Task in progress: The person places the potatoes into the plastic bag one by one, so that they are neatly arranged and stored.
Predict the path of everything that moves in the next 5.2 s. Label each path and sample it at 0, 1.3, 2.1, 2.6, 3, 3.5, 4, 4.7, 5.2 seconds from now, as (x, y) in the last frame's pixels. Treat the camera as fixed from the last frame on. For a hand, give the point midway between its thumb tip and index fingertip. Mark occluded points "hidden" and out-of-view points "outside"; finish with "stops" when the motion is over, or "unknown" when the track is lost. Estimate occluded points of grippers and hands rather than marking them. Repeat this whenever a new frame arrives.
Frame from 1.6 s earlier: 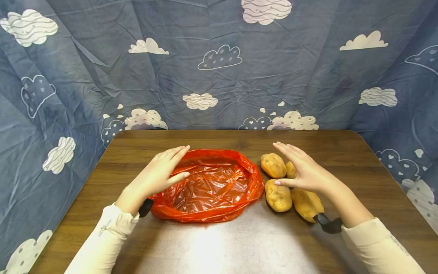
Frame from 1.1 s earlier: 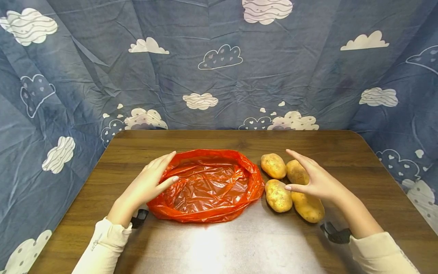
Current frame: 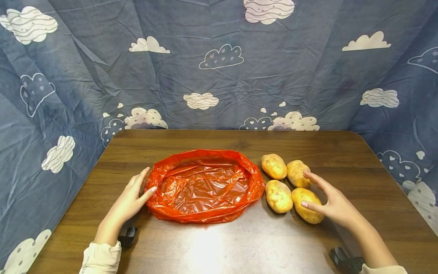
yellow potato: (308, 206) (308, 205) (309, 198) (302, 193) (289, 185) (266, 179) (247, 176) (219, 176) (201, 178)
left hand: (160, 177) (162, 185) stops
right hand: (308, 187) (311, 200) (315, 193) (310, 188) (297, 182) (274, 176) (254, 173) (226, 173) (208, 175)

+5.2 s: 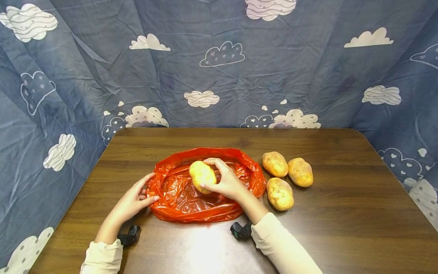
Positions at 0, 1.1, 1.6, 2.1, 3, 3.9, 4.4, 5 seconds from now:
yellow potato: (203, 177) (174, 186) stops
right hand: (209, 174) (180, 181) (181, 178) (185, 174) (200, 171) (233, 171) (252, 174) (272, 178)

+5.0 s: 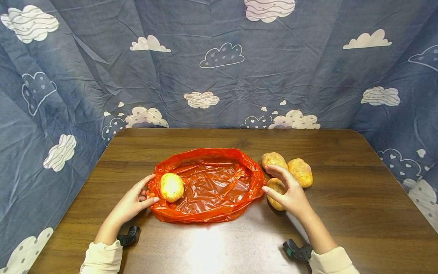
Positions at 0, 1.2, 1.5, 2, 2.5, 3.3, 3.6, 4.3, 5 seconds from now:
yellow potato: (278, 194) (279, 194) (279, 194) (279, 193) (275, 191) (257, 183) (250, 181) (227, 179) (206, 181)
right hand: (272, 178) (285, 190) (285, 190) (286, 189) (281, 188) (264, 181) (257, 179) (232, 177) (211, 177)

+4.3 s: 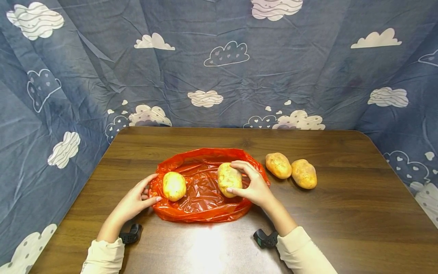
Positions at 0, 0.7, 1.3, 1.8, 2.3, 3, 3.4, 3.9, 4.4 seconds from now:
yellow potato: (230, 180) (209, 180) (199, 182) stops
right hand: (235, 177) (214, 177) (203, 178) (200, 178) (201, 178) (212, 173) (222, 172) (236, 172) (251, 171)

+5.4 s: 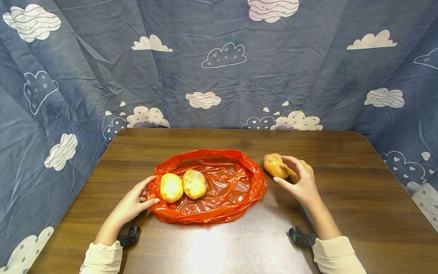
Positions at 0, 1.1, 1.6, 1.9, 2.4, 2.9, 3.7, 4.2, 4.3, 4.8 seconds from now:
yellow potato: (301, 174) (301, 174) (302, 175) (302, 174) (303, 170) (295, 167) (273, 171) (254, 176) (251, 176) (231, 178)
right hand: (284, 169) (308, 169) (308, 171) (309, 171) (310, 168) (303, 166) (281, 171) (263, 176) (259, 176) (239, 177)

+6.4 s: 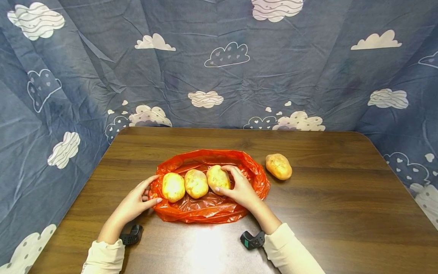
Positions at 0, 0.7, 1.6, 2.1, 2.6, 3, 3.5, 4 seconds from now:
right hand: (224, 178) (232, 172) (253, 167) (271, 163) (287, 160) (287, 162) stops

